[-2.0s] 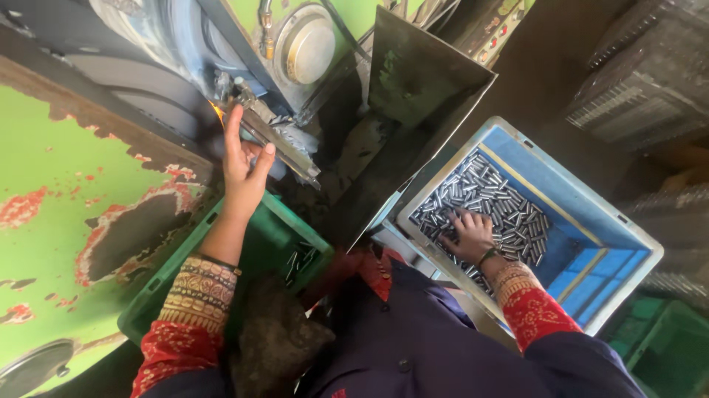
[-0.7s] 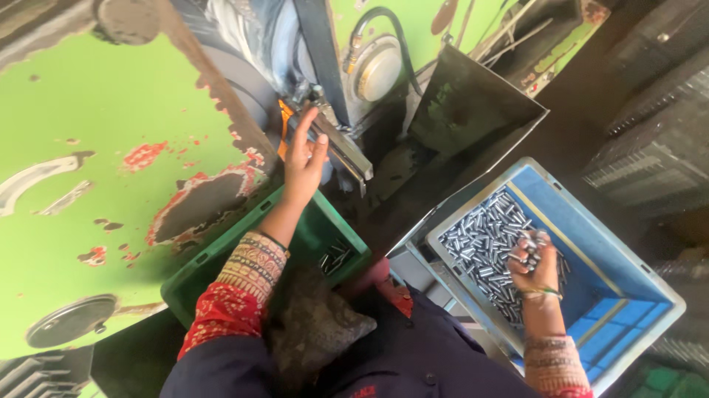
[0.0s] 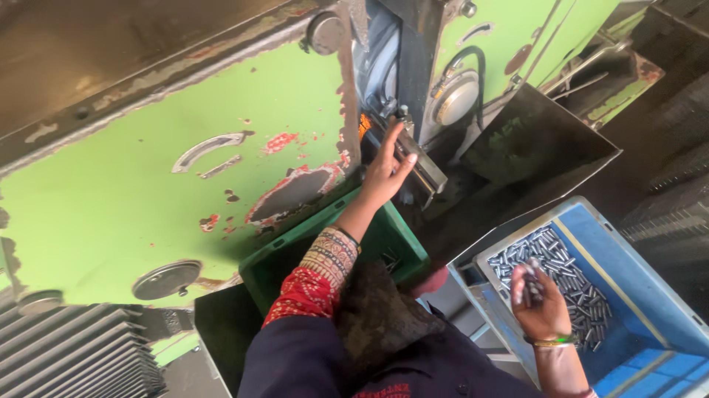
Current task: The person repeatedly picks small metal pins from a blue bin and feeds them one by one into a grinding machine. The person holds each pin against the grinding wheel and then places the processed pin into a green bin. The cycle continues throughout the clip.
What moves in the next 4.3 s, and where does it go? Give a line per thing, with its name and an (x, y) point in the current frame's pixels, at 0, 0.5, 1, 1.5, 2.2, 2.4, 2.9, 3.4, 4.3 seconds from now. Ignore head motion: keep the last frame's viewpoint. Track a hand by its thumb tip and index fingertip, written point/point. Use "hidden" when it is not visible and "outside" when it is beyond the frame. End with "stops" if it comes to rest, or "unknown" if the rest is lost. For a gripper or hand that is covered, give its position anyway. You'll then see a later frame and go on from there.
handful of small metal pins: (532, 283) (431, 216) (435, 233) (430, 232) (432, 225) (431, 236) (435, 230) (437, 231) (430, 234)
left hand: (415, 157)/(397, 121) (425, 195)/(388, 121) (418, 171)/(391, 121) (421, 182)/(387, 123) (426, 193)/(391, 124) (421, 178)/(393, 124) (414, 166)/(395, 124) (425, 189)/(396, 124) (426, 186)/(396, 124)
right hand: (538, 267)/(526, 262) (438, 196)/(436, 195) (438, 211)/(433, 205) (442, 216)/(430, 210) (438, 205)/(433, 203) (433, 220)/(433, 211) (433, 215)/(434, 200) (447, 215)/(438, 213) (448, 215)/(429, 209)

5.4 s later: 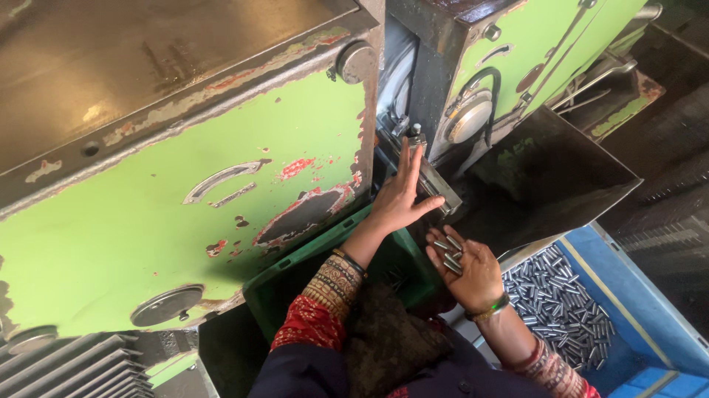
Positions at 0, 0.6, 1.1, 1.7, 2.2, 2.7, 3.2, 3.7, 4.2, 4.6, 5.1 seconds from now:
handful of small metal pins: (449, 254) (447, 244) (459, 246) (455, 242) (453, 244) (451, 235) (455, 244) (448, 232) (444, 238) (448, 211) hidden
left hand: (443, 200)/(416, 142) (445, 211)/(415, 142) (439, 194)/(418, 144) (446, 215)/(417, 144) (444, 200)/(420, 144) (444, 208)/(419, 145) (440, 194)/(418, 145) (446, 210)/(420, 144) (446, 208)/(419, 143) (440, 195)/(420, 144) (445, 212)/(417, 140)
right hand: (467, 240)/(446, 228) (457, 222)/(448, 223) (466, 228)/(459, 220) (460, 223)/(458, 219) (464, 241)/(452, 232) (459, 221)/(456, 219) (465, 240)/(451, 227) (455, 219)/(456, 220) (459, 242)/(444, 229) (456, 221)/(457, 217) (484, 226)/(475, 231)

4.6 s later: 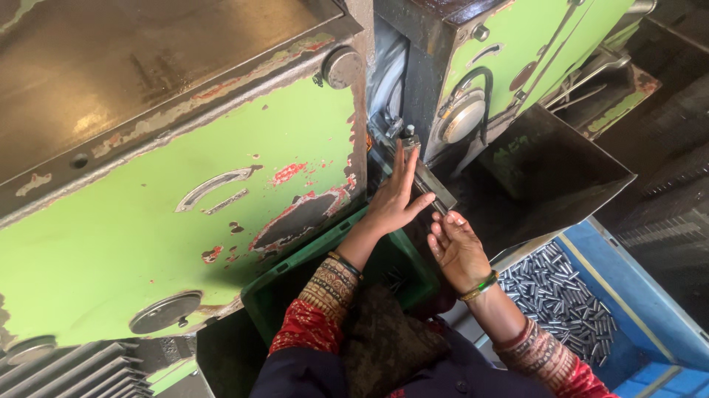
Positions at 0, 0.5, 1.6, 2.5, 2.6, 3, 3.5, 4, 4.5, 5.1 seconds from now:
handful of small metal pins: hidden hidden hidden hidden hidden (501, 281) (533, 289) (541, 304) (557, 291) (466, 280)
left hand: (434, 196)/(412, 146) (439, 212)/(409, 141) (421, 188)/(401, 143) (416, 176)/(403, 141) (413, 175)/(399, 142) (409, 168)/(400, 141) (402, 162)/(397, 142) (394, 159)/(395, 146) (410, 170)/(398, 144) (414, 175)/(399, 146)
right hand: (451, 221)/(452, 217) (478, 225)/(469, 230) (489, 296)/(506, 271) (489, 297)/(494, 269) (489, 293)/(494, 269) (493, 290)/(500, 270) (534, 261)/(523, 261) (556, 296)/(550, 285) (576, 287)/(571, 276) (482, 259)/(462, 259)

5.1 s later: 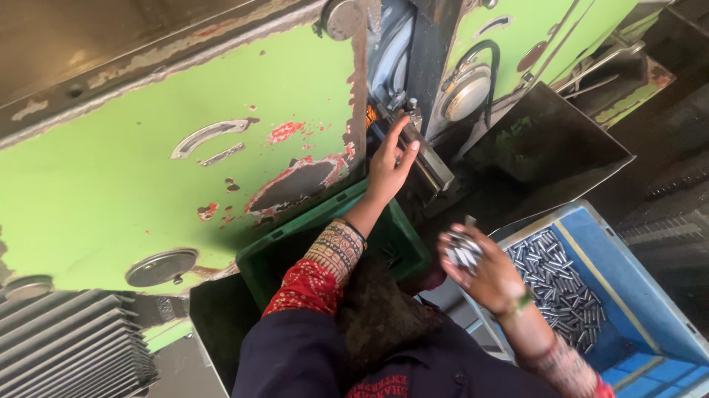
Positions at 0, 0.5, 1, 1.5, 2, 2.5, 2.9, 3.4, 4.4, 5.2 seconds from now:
handful of small metal pins: (463, 251) (436, 220) (451, 220) (440, 219) (444, 225) (442, 225) (436, 227) (440, 222) (439, 226) (444, 220)
left hand: (417, 146)/(404, 116) (433, 187)/(400, 116) (437, 187)/(402, 116) (437, 193)/(404, 116) (430, 165)/(403, 113) (436, 186)/(403, 113) (434, 180)/(405, 117) (436, 188)/(407, 117) (437, 183)/(410, 118) (434, 178)/(410, 120)
right hand: (481, 231)/(460, 231) (451, 196)/(431, 200) (460, 202)/(453, 191) (450, 198)/(448, 194) (461, 207)/(444, 199) (453, 209)/(444, 199) (450, 212)/(440, 205) (449, 202)/(441, 201) (448, 210)/(439, 205) (450, 198)/(448, 196)

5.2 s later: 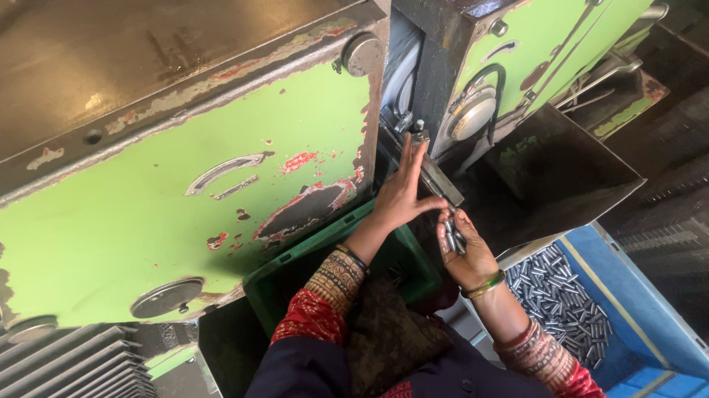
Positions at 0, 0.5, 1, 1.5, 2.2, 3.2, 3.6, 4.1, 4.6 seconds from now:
handful of small metal pins: (454, 237) (454, 251) (451, 240) (456, 249) (458, 246) (449, 237) (452, 248) (455, 240) (449, 245)
right hand: (459, 215)/(457, 213) (457, 238)/(448, 222) (458, 214)/(454, 215) (460, 236)/(448, 220) (471, 226)/(461, 228) (464, 217)/(453, 219) (456, 240)/(444, 221) (461, 222)/(453, 215) (452, 236)/(441, 221)

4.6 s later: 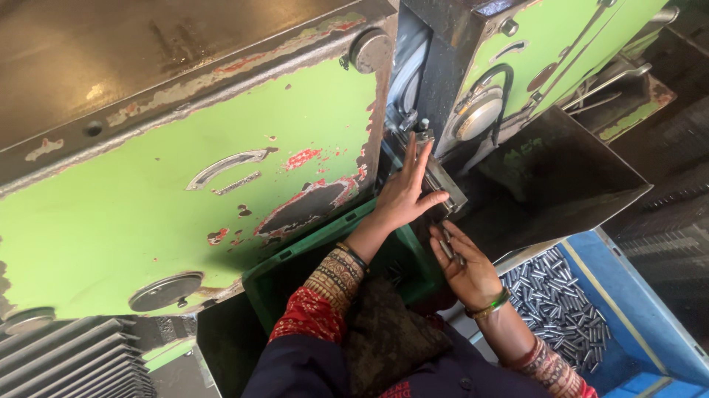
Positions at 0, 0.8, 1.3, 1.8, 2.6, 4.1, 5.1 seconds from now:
left hand: (448, 195)/(426, 138) (449, 205)/(426, 142) (443, 187)/(426, 140) (451, 207)/(426, 140) (452, 214)/(425, 141) (446, 209)/(426, 141) (428, 183)/(417, 141)
right hand: (454, 237)/(443, 222) (460, 238)/(452, 234) (459, 235)/(448, 219) (452, 237)/(450, 227) (462, 218)/(457, 219) (512, 251)/(509, 250) (507, 321)/(527, 288)

